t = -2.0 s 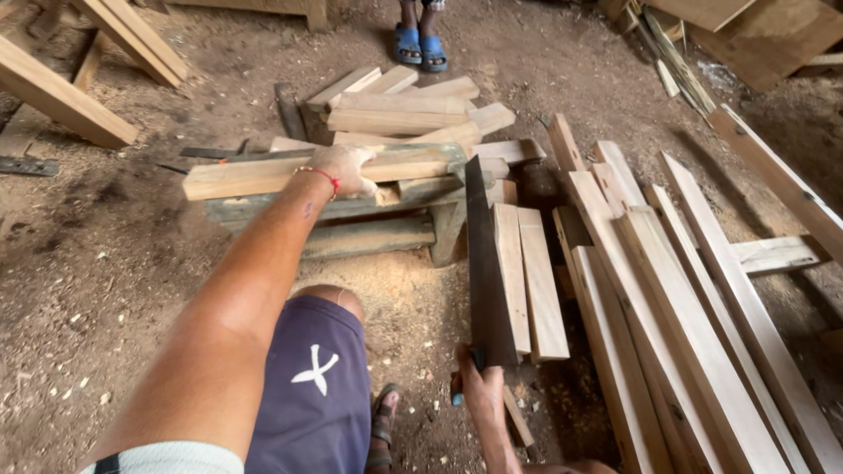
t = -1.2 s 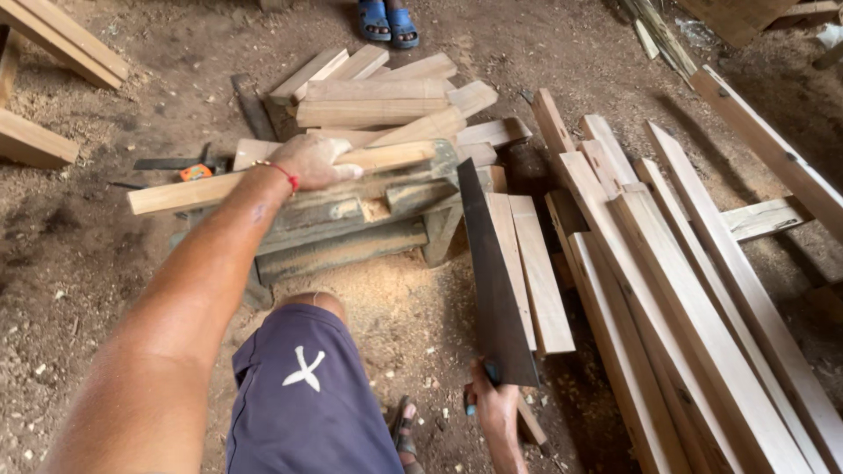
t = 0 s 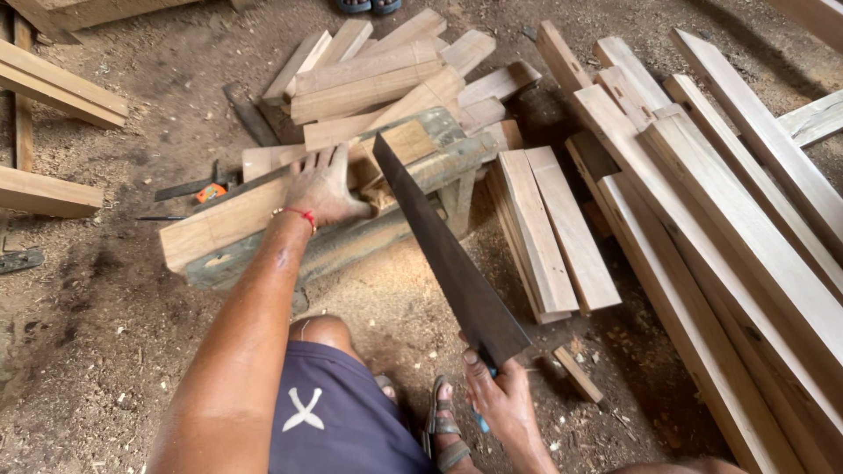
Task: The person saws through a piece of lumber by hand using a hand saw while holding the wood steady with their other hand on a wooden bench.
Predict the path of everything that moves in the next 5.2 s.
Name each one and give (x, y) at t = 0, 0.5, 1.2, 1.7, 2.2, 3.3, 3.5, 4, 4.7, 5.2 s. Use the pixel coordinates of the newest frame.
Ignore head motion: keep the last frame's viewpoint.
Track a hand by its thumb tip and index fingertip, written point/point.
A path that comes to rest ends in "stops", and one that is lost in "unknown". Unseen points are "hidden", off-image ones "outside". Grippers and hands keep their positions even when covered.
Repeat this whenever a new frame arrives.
hand saw with blue handle: (452, 274) (450, 271) (404, 211) (453, 295) (433, 265) (448, 293) (476, 295) (512, 282) stops
left hand: (375, 218)/(341, 137) (364, 226)/(335, 141) (368, 229)/(333, 151) (365, 228)/(336, 145) (366, 228)/(331, 147) (365, 222)/(335, 141) (366, 210)/(335, 142) (369, 180)/(348, 137) (364, 183)/(344, 140) (381, 193)/(351, 142)
right hand: (471, 360)/(467, 362) (486, 355)/(476, 359) (432, 285)/(430, 273) (482, 389)/(477, 395) (466, 360)/(457, 365) (486, 393)/(479, 384) (514, 405)/(504, 406) (503, 374)/(502, 360) (500, 366)/(499, 359) (505, 361)/(503, 357)

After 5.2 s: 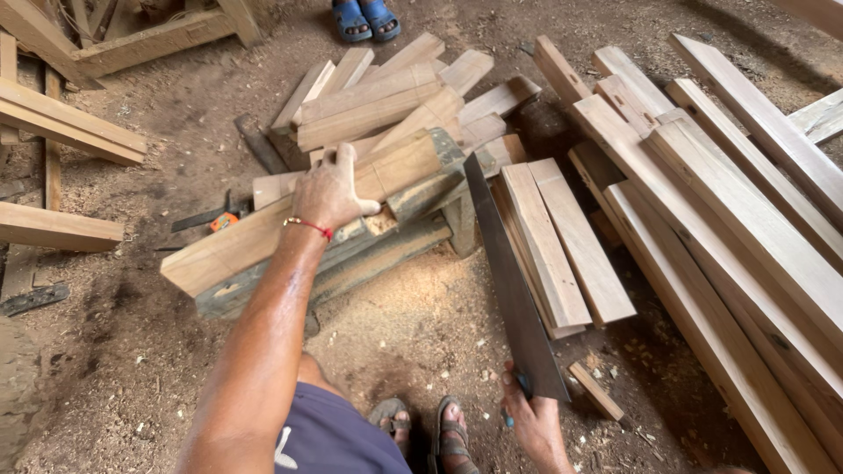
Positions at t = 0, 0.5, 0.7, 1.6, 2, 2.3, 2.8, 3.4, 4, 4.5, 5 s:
hand saw with blue handle: (511, 290) (506, 288) (504, 286) (503, 290) (505, 290) (508, 288) (480, 293) (447, 286) (447, 284) (397, 209) (410, 230)
light wooden plank with pencil marks: (304, 212) (304, 222) (306, 226) (309, 227) (308, 227) (296, 202) (299, 214) (293, 218) stops
left hand: (377, 211)/(347, 163) (366, 209)/(366, 173) (365, 214)/(369, 175) (372, 224)/(378, 170) (377, 221)/(373, 176) (356, 165)/(348, 164) (361, 176)/(351, 154) (376, 242)/(333, 160) (371, 246)/(333, 168) stops
right hand: (508, 373)/(506, 369) (505, 374)/(503, 368) (503, 373)/(503, 367) (504, 377)/(501, 368) (503, 375)/(501, 365) (511, 377)/(509, 370) (515, 397)/(502, 399) (491, 379)/(480, 388) (490, 378)/(483, 401) (434, 287)/(440, 275) (445, 300)/(445, 288)

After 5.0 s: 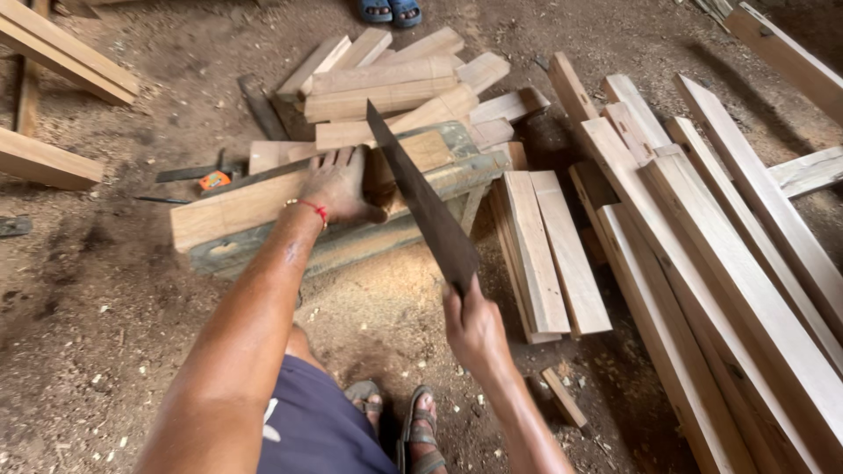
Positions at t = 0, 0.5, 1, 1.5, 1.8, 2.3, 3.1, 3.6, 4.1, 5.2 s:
hand saw with blue handle: (431, 220) (460, 275) (450, 268) (450, 282) (455, 297) (536, 303) (520, 297) (523, 297) (525, 293) (463, 256)
light wooden plank with pencil marks: (312, 192) (314, 192) (314, 190) (315, 189) (314, 187) (318, 182) (322, 209) (329, 207) (321, 196) (308, 201)
left hand: (389, 227)/(356, 141) (387, 226)/(360, 144) (387, 226)/(364, 147) (389, 221)/(364, 141) (384, 217)/(368, 136) (385, 179)/(367, 135) (396, 207)/(395, 165) (399, 205)/(400, 164) (383, 191)/(385, 155) (390, 234)/(373, 146)
right hand: (455, 293)/(455, 282) (482, 355)/(473, 352) (479, 364)/(469, 367) (477, 372)/(469, 374) (484, 403)/(470, 406) (538, 391)/(521, 400) (519, 376)/(504, 370) (520, 376)/(506, 368) (522, 375)/(509, 370) (485, 347)/(467, 353)

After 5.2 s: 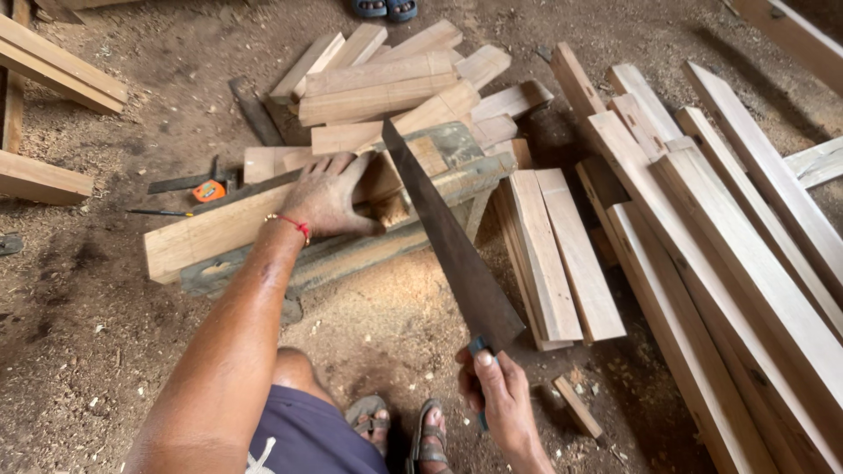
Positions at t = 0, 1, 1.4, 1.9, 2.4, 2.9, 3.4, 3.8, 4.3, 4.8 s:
hand saw with blue handle: (457, 261) (422, 226) (430, 242) (432, 251) (412, 209) (433, 254) (450, 266) (392, 180) (411, 205) (448, 274)
left hand: (382, 240)/(363, 151) (379, 237)/(361, 154) (375, 239)/(359, 158) (375, 240)/(355, 159) (371, 236)/(358, 154) (375, 236)/(345, 150) stops
right hand: (483, 353)/(465, 359) (449, 311)/(437, 325) (453, 330)/(440, 346) (455, 342)/(443, 361) (433, 291)/(425, 305) (463, 343)/(459, 328) (479, 363)/(478, 361) (410, 244)/(410, 242) (426, 277)/(432, 265) (471, 373)/(475, 355)

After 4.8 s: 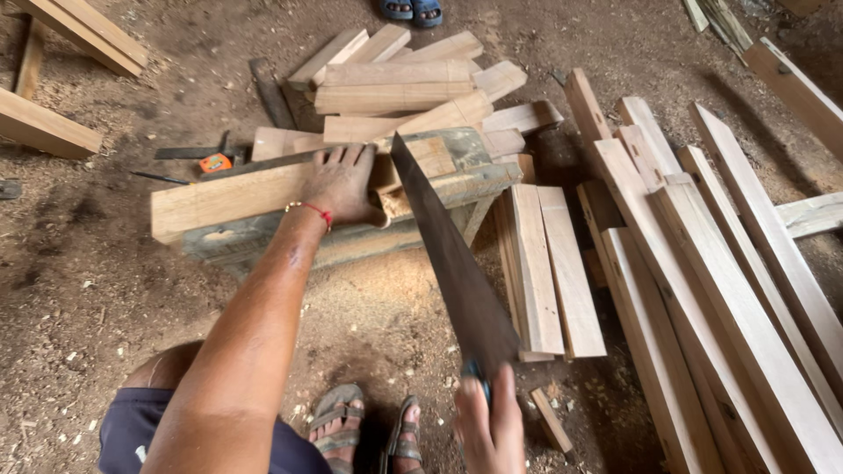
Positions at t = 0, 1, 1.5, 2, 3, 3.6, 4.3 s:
hand saw with blue handle: (460, 279) (429, 195) (467, 288) (465, 290) (426, 193) (435, 216) (430, 199)
right hand: (471, 381)/(475, 362) (439, 277)/(441, 264) (476, 384)/(474, 365) (477, 400)/(477, 388) (427, 264)/(434, 252) (439, 299)/(446, 284) (435, 272)/(444, 256)

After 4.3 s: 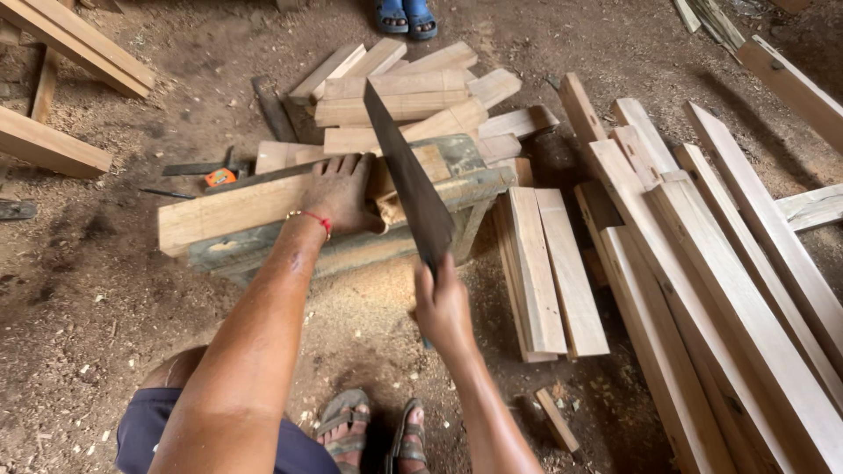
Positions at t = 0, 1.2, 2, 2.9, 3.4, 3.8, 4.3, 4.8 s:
hand saw with blue handle: (418, 200) (430, 236) (412, 191) (462, 305) (438, 257) (420, 210) (446, 277) (458, 310)
right hand: (424, 271)/(433, 256) (439, 321)/(442, 309) (420, 268)/(428, 257) (463, 403)/(469, 389) (444, 344)/(454, 330) (426, 283)/(432, 274) (454, 361)/(451, 358) (464, 415)/(468, 400)

